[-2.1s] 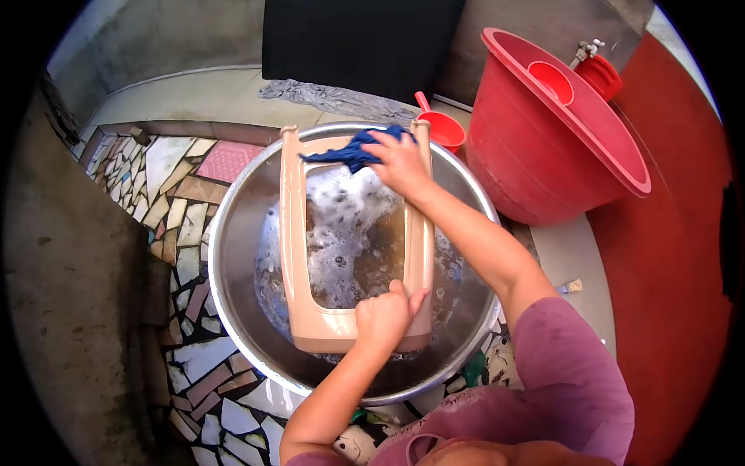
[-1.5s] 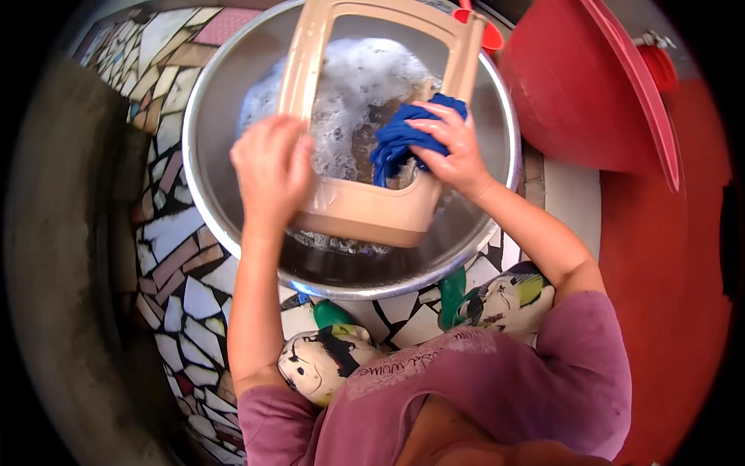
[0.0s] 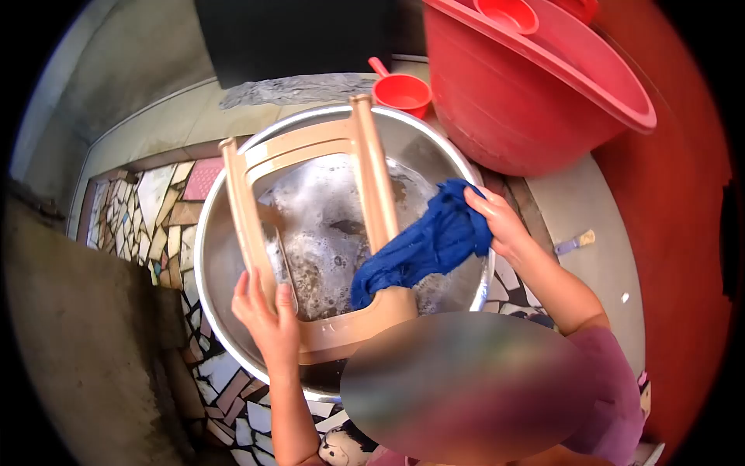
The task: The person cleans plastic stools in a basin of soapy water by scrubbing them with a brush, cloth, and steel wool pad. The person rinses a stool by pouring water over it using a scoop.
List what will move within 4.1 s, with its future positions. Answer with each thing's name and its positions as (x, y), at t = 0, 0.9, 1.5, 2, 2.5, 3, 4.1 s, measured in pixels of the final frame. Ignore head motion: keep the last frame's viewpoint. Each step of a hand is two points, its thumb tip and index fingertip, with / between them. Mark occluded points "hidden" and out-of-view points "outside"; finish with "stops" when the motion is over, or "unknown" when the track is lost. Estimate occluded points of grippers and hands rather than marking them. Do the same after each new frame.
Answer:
beige plastic stool: (320, 239) (373, 228) (345, 233) (333, 231) (304, 244) (310, 245) (321, 252)
blue cloth: (425, 242) (410, 291) stops
purple-handled scrub brush: (575, 242) (575, 242) (573, 248) (533, 239) (413, 194) (343, 161) (350, 159)
left hand: (283, 289)/(256, 270) (377, 249)/(332, 216) (331, 300)/(307, 244) (379, 278)/(347, 229) (389, 275)/(352, 225) (388, 277)/(362, 225) (356, 166)/(358, 165)
right hand: (462, 191)/(449, 191) (559, 224)/(572, 218) (569, 239)/(569, 251) (527, 248)/(528, 229) (435, 215)/(415, 187) (367, 175)/(358, 154) (367, 172)/(359, 147)

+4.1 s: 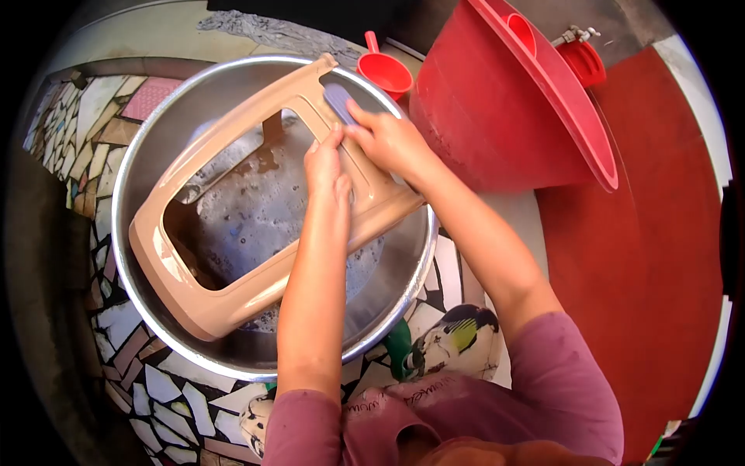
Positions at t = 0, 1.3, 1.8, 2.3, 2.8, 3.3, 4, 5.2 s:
beige plastic stool: (265, 204) (260, 212) (259, 203) (282, 206) (271, 185) (263, 173) (247, 155) (265, 172)
purple-handled scrub brush: (347, 111) (355, 118) (446, 158) (496, 260) (459, 287) stops
left hand: (336, 123)/(335, 122) (341, 132)/(345, 128) (323, 113)/(327, 110) (319, 114)/(330, 109) (228, 91)/(241, 84) (207, 75)/(227, 66) (211, 49)/(218, 51) (322, 105)/(323, 97)
right hand: (352, 131)/(350, 104) (349, 136)/(355, 108) (438, 153)/(450, 132) (469, 229)/(477, 224) (305, 251)/(318, 234) (279, 283)/(278, 281) (297, 232)/(296, 226) (416, 252)/(401, 225)

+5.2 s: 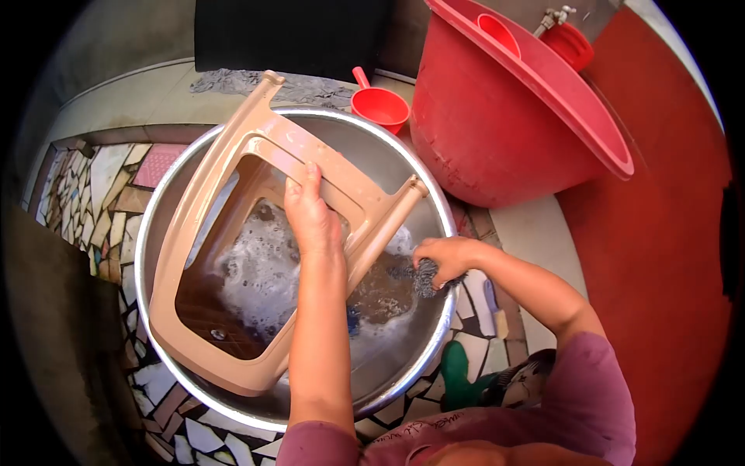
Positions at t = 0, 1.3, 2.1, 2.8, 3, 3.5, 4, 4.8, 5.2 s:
beige plastic stool: (268, 239) (289, 232) (294, 235) (298, 229) (293, 230) (302, 225) (298, 235) (313, 243) (315, 249)
steel wool pad: (426, 277) (396, 222) (402, 223) (417, 217) (405, 234) (395, 227) (413, 247) (406, 257) (432, 234)
left hand: (310, 162)/(311, 152) (321, 158)/(320, 147) (328, 161)/(326, 152) (336, 172)/(331, 163) (337, 174)/(334, 165) (340, 175)/(340, 168) (333, 183)/(331, 174) (339, 190)/(335, 180) (362, 208)/(360, 198)
right hand: (438, 290)/(420, 264) (404, 248)/(392, 210) (391, 200)/(397, 189) (411, 195)/(414, 189) (397, 216)/(401, 208) (389, 206)/(396, 204) (403, 223)/(405, 221) (400, 229)/(403, 227) (420, 211)/(421, 205)

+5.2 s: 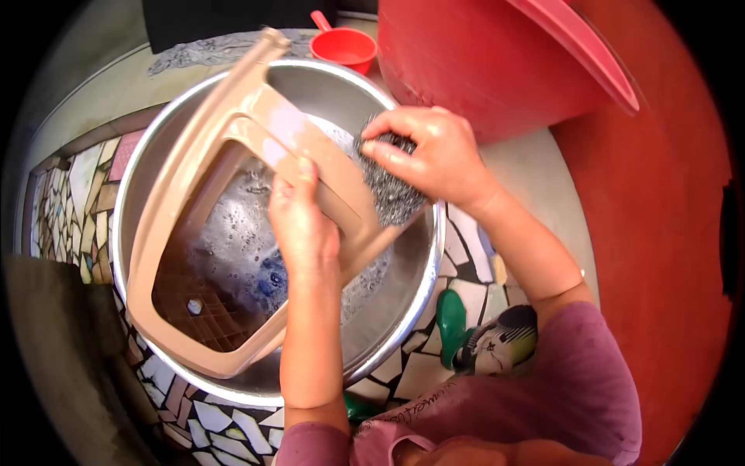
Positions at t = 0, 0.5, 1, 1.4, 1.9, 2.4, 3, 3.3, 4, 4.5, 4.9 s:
beige plastic stool: (256, 216) (256, 217) (258, 229) (259, 232) (255, 219) (296, 203) (281, 194) (264, 210) (221, 227) (205, 219) (199, 222)
purple-handled scrub brush: (492, 254) (492, 254) (492, 254) (492, 254) (492, 254) (492, 254) (485, 239) (484, 243) (393, 201) (353, 234) (369, 255)
steel wool pad: (390, 181) (389, 204) (396, 212) (398, 203) (530, 216) (537, 235) (541, 244) stops
left hand: (303, 158)/(304, 146) (322, 158)/(324, 146) (328, 168)/(330, 157) (332, 173)/(331, 159) (277, 137)/(282, 129) (334, 212)/(313, 206) (308, 176)/(279, 188) (295, 155)/(257, 172) (298, 174)/(257, 189) (303, 173)/(264, 181) (308, 181)/(236, 136)
right hand: (372, 151)/(374, 144) (351, 159)/(354, 150) (357, 169)/(361, 162) (361, 168)/(366, 157) (526, 189)/(527, 189) (544, 216)/(546, 218) (478, 250)/(487, 231) (480, 248)/(486, 230) (411, 206)/(399, 195) (343, 251)/(362, 221) (362, 234)/(391, 211)

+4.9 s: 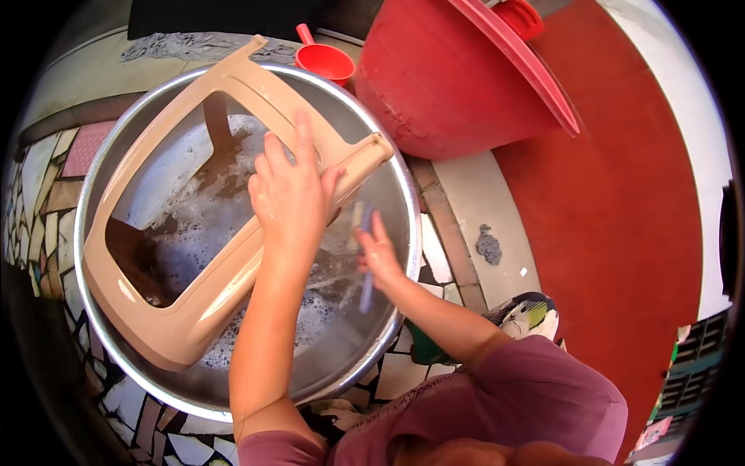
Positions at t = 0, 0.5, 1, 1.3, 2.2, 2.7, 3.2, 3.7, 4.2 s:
beige plastic stool: (221, 204) (225, 214) (220, 218) (222, 220) (234, 212) (234, 212) (212, 224) (223, 232) (225, 229)
purple-handled scrub brush: (364, 250) (367, 134) (396, 171) (395, 177) (381, 170) (312, 228) (314, 134) (267, 36) (286, 55)
left hand: (339, 173)/(287, 119) (340, 200)/(325, 134) (337, 200)/(325, 138) (341, 207)/(330, 143) (297, 262)/(257, 218) (304, 260)/(268, 241) (311, 270)/(272, 251) (323, 285)/(283, 267) (323, 285)/(284, 267)
right hand: (355, 231)/(375, 213) (375, 164)/(370, 128) (383, 183)/(374, 152) (388, 192)/(377, 160) (363, 203)/(354, 168) (325, 240)/(304, 204) (318, 162)/(297, 131) (265, 48)/(260, 29) (291, 76)/(275, 55)

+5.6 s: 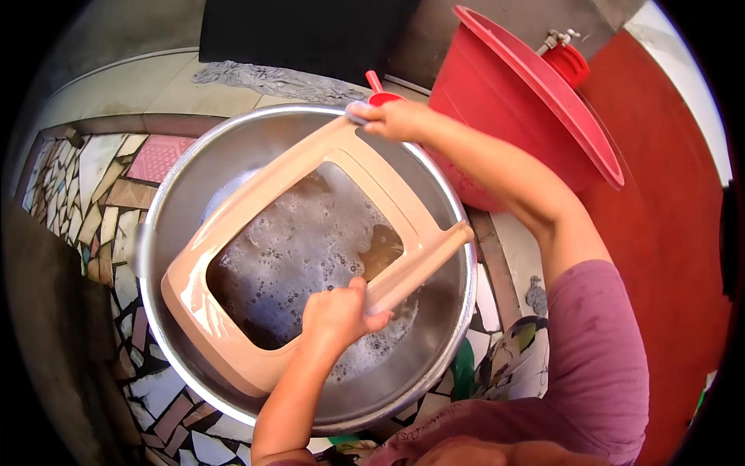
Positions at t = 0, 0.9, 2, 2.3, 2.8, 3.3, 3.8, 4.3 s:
beige plastic stool: (309, 254) (318, 260) (355, 266) (382, 268) (467, 250) (477, 252) stops
purple-handled scrub brush: (363, 114) (352, 134) (513, 235) (485, 157) (508, 172) (516, 184) (517, 190) (517, 192)
left hand: (388, 319)/(352, 300) (394, 330)/(358, 312) (416, 346)/(388, 350) (419, 354)/(394, 358) (472, 204)/(458, 171) (485, 214)/(450, 184) (481, 221)/(452, 190) (480, 223)/(454, 190)
right hand: (364, 132)/(346, 114) (364, 141)/(339, 122) (504, 239)/(500, 231) (475, 156)/(461, 153) (503, 171)/(484, 158) (510, 189)/(496, 175) (513, 198)/(498, 183) (512, 199)/(498, 184)

